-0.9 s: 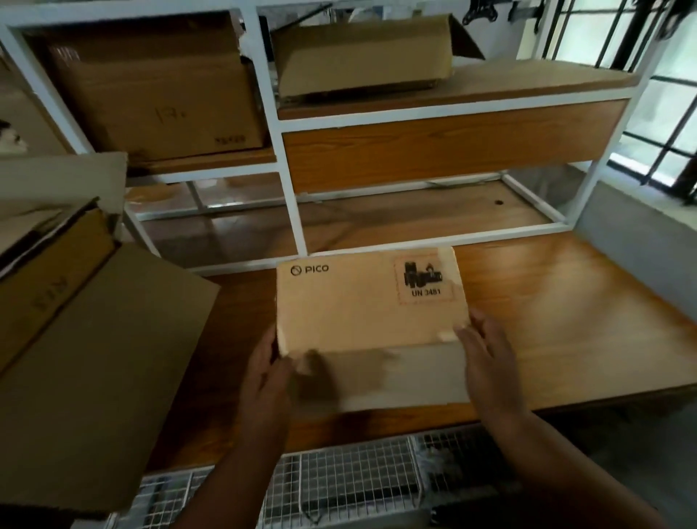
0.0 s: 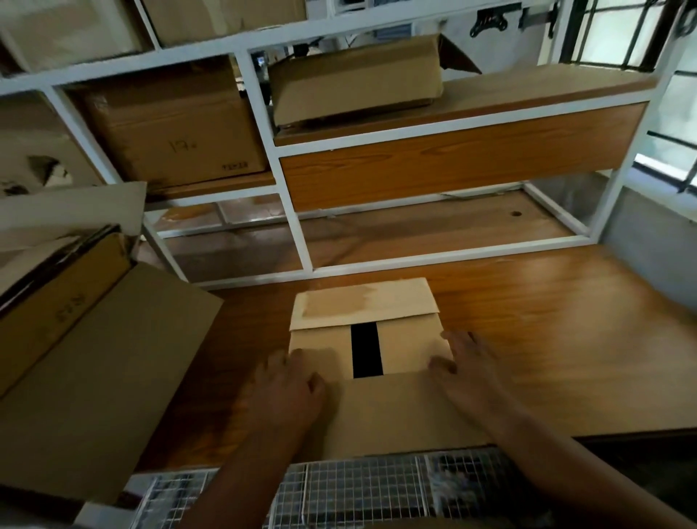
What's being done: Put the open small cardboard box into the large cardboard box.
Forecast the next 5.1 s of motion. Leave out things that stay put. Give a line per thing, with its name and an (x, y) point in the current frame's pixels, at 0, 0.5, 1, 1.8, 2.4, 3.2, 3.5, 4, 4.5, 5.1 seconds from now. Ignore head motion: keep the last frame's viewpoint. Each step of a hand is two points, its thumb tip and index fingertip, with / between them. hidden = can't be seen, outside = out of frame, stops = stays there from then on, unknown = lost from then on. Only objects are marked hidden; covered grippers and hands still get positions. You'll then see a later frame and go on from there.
small brown PICO cardboard box: (370, 360) (367, 347) (368, 343) (379, 345) (342, 342) (234, 261) outside outside outside outside
left hand: (318, 374)/(306, 360) (371, 330)/(361, 288) (375, 310)/(373, 295) (304, 344)/(293, 309) (266, 372)/(264, 379) (103, 248)/(110, 275) outside outside outside outside
right hand: (430, 358)/(438, 338) (394, 358)/(385, 352) (390, 346)/(399, 329) (457, 360)/(465, 393) (424, 338)/(426, 360) (348, 231)/(343, 257) (66, 120)/(91, 172) outside outside outside

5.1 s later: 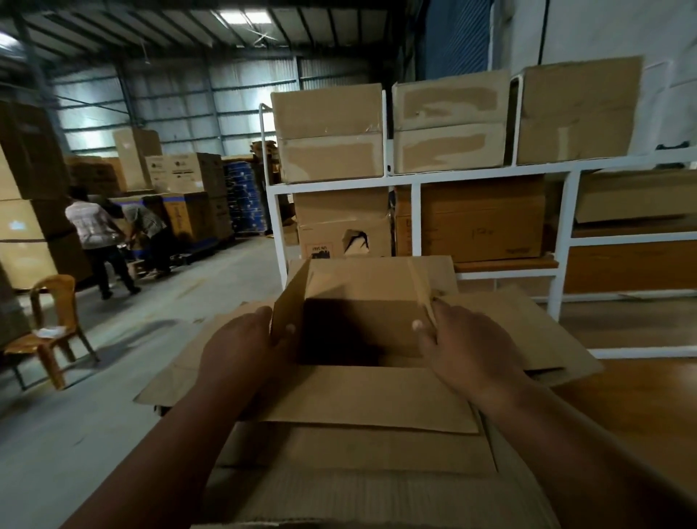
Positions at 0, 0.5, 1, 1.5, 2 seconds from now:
small brown PICO cardboard box: (359, 344) (357, 345) (364, 348) (379, 351) (459, 330)
left hand: (290, 326)/(275, 327) (262, 330)/(262, 323) (266, 353)/(264, 340) (273, 357)/(275, 337) (374, 334)/(368, 322)
right hand: (417, 319)/(427, 321) (429, 321)/(427, 318) (461, 345)/(461, 319) (459, 366)/(457, 371) (544, 337)/(538, 328)

